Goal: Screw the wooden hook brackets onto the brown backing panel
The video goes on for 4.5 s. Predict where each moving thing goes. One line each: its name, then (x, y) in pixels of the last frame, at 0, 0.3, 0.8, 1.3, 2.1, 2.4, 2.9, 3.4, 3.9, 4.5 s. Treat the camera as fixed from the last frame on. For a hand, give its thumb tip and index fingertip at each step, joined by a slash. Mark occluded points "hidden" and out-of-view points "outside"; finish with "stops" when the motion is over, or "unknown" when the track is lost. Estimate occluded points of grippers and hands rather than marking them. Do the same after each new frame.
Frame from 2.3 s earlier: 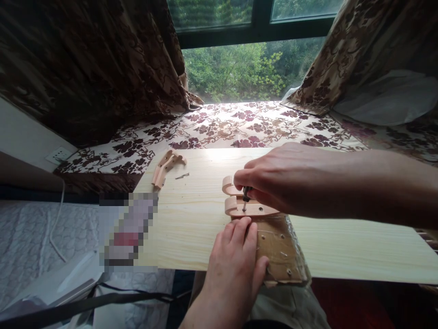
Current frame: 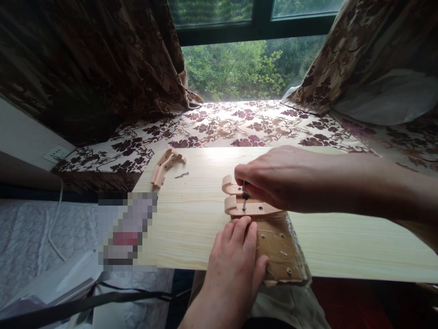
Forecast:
right hand: (250, 189)/(263, 197) (261, 194)/(259, 197) (262, 186)/(272, 194) (266, 183)/(274, 191) (253, 189)/(264, 197) (255, 188)/(266, 193) (255, 189)/(268, 196) (254, 191)/(269, 197) (260, 193)/(270, 200) (260, 200)/(264, 207)

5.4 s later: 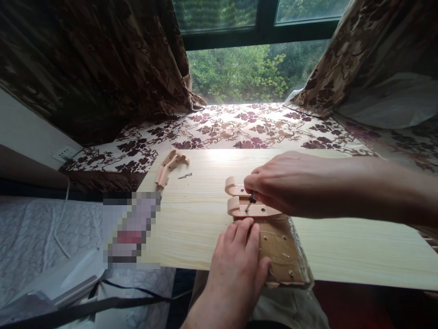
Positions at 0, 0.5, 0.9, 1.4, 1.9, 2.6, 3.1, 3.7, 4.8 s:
right hand: (264, 196)/(273, 204) (257, 196)/(271, 202) (263, 200)/(267, 203) (256, 193)/(268, 198) (260, 195)/(271, 202) (261, 196)/(269, 202) (262, 196)/(271, 202) (259, 194)/(265, 200) (254, 193)/(261, 196)

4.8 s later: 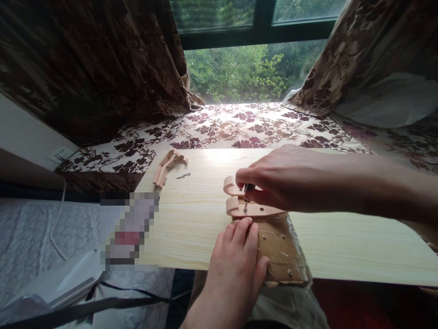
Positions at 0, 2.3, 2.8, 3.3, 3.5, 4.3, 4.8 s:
small black-handled screwdriver: (248, 193) (247, 203) (247, 200) (249, 198) stops
right hand: (252, 193)/(260, 195) (252, 195)/(265, 201) (254, 199)/(265, 203) (256, 190)/(264, 195) (261, 195)/(266, 201) stops

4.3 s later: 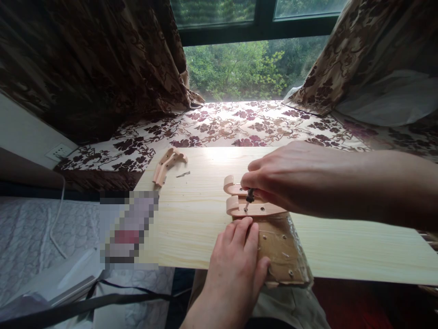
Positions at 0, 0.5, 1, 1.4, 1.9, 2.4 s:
left hand: (258, 257)/(257, 226) (258, 256)/(257, 227) (258, 257)/(258, 226) (264, 265)/(261, 230) stops
right hand: (262, 193)/(272, 199) (261, 194)/(269, 197) (249, 184)/(266, 191) (263, 202)/(274, 208) (265, 203)/(277, 211) (263, 197)/(277, 205)

